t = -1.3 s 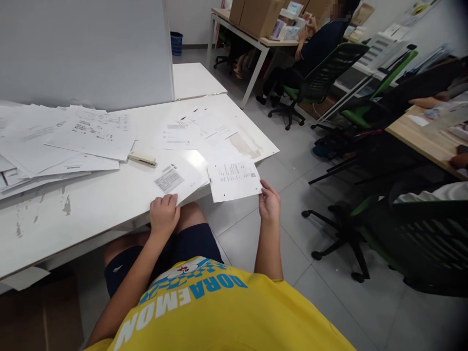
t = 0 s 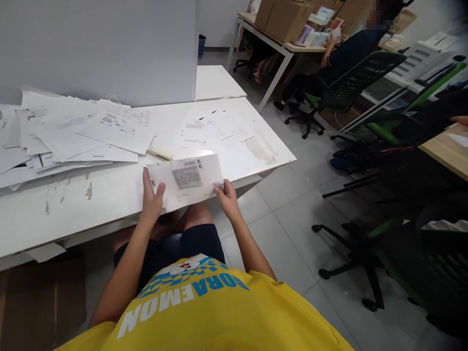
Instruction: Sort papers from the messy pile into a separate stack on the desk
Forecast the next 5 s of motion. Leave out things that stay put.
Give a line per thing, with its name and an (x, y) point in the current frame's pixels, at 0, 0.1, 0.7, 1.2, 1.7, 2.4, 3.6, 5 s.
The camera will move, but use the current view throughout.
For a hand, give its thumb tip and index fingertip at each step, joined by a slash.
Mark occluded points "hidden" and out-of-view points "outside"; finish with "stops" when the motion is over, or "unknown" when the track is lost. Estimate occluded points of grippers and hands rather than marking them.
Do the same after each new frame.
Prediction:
paper with gray printed block: (186, 180) (183, 170) (182, 171) (196, 168) (192, 169) (211, 158) (110, 128) (110, 128)
papers with faint text lines: (193, 135) (193, 135) (193, 135) (193, 135) (193, 135) (193, 135) hidden (216, 172)
left hand: (163, 183)/(145, 165) (153, 173)/(128, 156) (155, 170)/(151, 161) (166, 162)/(167, 149) (165, 161)/(169, 150) (158, 164)/(167, 152) (153, 155)/(152, 145) (208, 188)/(217, 177)
right hand: (215, 187)/(215, 185) (215, 180)/(216, 179) (208, 174)/(207, 170) (218, 177)/(219, 173) (213, 179)/(219, 169) (228, 167)/(232, 158) unknown

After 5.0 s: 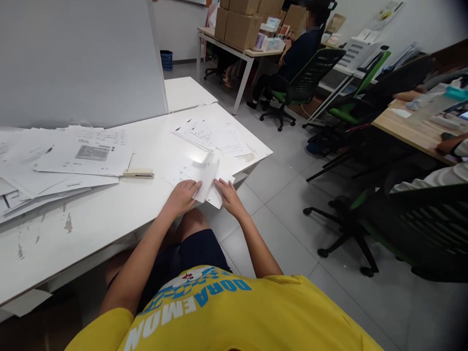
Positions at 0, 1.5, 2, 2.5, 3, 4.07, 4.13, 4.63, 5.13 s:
papers with faint text lines: (201, 179) (170, 185) (178, 185) (178, 184) (175, 185) (160, 173) (153, 172) (85, 163) (85, 163)
papers with rectangular diagram: hidden hidden (226, 141) (226, 141) (226, 141) (226, 141) (226, 141) (229, 150) (224, 166)
left hand: (196, 197)/(202, 184) (149, 193)/(133, 180) (146, 177)/(141, 163) (151, 183)/(148, 170) (146, 181)/(145, 168) (134, 178)/(126, 167) (124, 176)/(112, 168) (101, 188)/(49, 179) (100, 187)/(86, 180)
right hand: (224, 193)/(213, 181) (198, 183)/(197, 174) (202, 183)/(201, 177) (200, 184)/(203, 173) (198, 185)/(200, 173) (191, 172)/(193, 158) (186, 167)/(187, 154) (215, 161)/(219, 156) (218, 187)/(212, 173)

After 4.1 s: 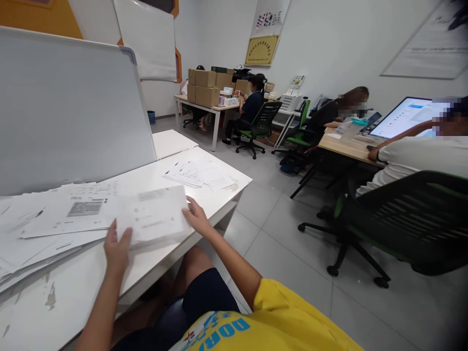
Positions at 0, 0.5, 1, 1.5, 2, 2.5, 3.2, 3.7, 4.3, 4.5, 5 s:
papers with faint text lines: (152, 216) (87, 220) stops
papers with rectangular diagram: (216, 176) (219, 186) (217, 201) (218, 184) (206, 185) (201, 180) (195, 180) (189, 182) (184, 186) (183, 187) (181, 179)
left hand: (125, 226)/(111, 219) (98, 243)/(46, 242) (98, 242)/(84, 237) (100, 240)/(95, 236) (97, 240)/(95, 235) (94, 242)/(96, 236) (94, 240)/(99, 234) (94, 240)/(99, 234) (94, 241)/(99, 236) (94, 241)/(99, 236) (100, 241)/(103, 236)
right hand: (183, 207)/(183, 195) (208, 197)/(211, 192) (215, 222)/(208, 208) (213, 187)/(208, 180) (196, 190)/(200, 184) (194, 185)/(198, 183) (200, 185)/(197, 184) (198, 198)/(195, 197) (198, 200)/(195, 201) (196, 201)/(194, 203) (201, 185)/(194, 182)

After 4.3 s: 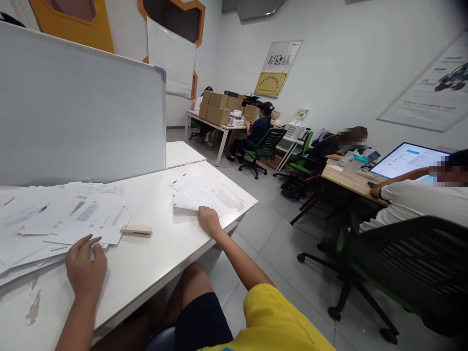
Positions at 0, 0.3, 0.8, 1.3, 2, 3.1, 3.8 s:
papers with rectangular diagram: (193, 198) (193, 198) (193, 191) (186, 243) (183, 244) (175, 236) (176, 247)
left hand: (96, 244)/(102, 239) (96, 244)/(101, 239) (102, 245)/(105, 240) (165, 232)/(157, 222) (162, 242)/(156, 229) (152, 245)/(148, 231) (142, 242)/(147, 228)
right hand: (204, 213)/(200, 214) (202, 215)/(199, 216) (211, 199)/(204, 195) (191, 261)/(178, 259) (210, 247)/(205, 254) (197, 230)/(196, 225) (202, 250)/(201, 244)

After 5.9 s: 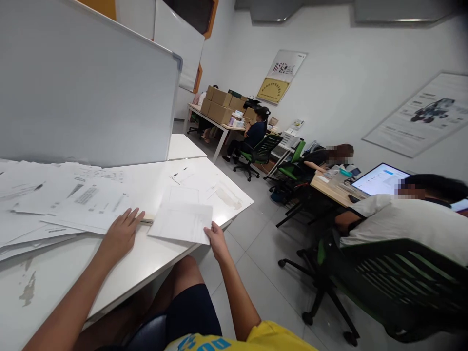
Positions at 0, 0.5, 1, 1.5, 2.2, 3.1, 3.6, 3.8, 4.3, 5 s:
papers with rectangular diagram: (181, 222) (127, 193) (77, 195) stops
papers with rectangular diagram: (184, 195) (184, 195) (182, 198) (199, 209) (202, 213) (208, 212) (210, 215) (206, 211) (190, 217) (192, 218)
left hand: (133, 229)/(144, 213) (139, 232)/(150, 217) (139, 230)/(149, 215) (126, 226)/(131, 211) (123, 226)/(130, 213) (121, 226)/(128, 217) (122, 226)/(129, 217) (122, 225)/(128, 217) (119, 224)/(126, 215) (161, 230)/(157, 209)
right hand: (203, 227)/(203, 222) (152, 196)/(152, 194) (180, 202)/(186, 194) (205, 208)/(211, 204) (211, 212)/(221, 204) (221, 214)/(228, 209) (223, 224)/(226, 221) (224, 219)/(226, 216) (210, 213)/(210, 211) (210, 218)/(210, 213)

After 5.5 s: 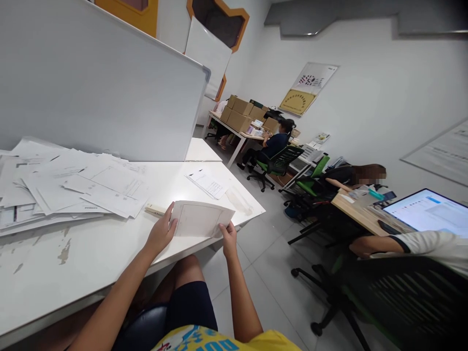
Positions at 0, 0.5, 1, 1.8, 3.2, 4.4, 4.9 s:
papers with rectangular diagram: (201, 219) (199, 220) (197, 227) (197, 230) (197, 231) (175, 180) (127, 181)
cream stapler: (155, 210) (155, 210) (162, 212) (164, 212) (165, 213) (164, 212) (160, 208)
left hand: (176, 219)/(173, 202) (174, 218)/(168, 201) (160, 214)/(160, 204) (160, 220)/(169, 208) (169, 219)/(171, 210) (167, 220)/(169, 204) (164, 219)/(163, 201)
right hand: (220, 224)/(219, 220) (218, 220)/(217, 214) (216, 231)/(215, 225) (217, 236)/(214, 229) (217, 237)/(213, 232) (192, 192)/(189, 188) (182, 182)/(184, 180)

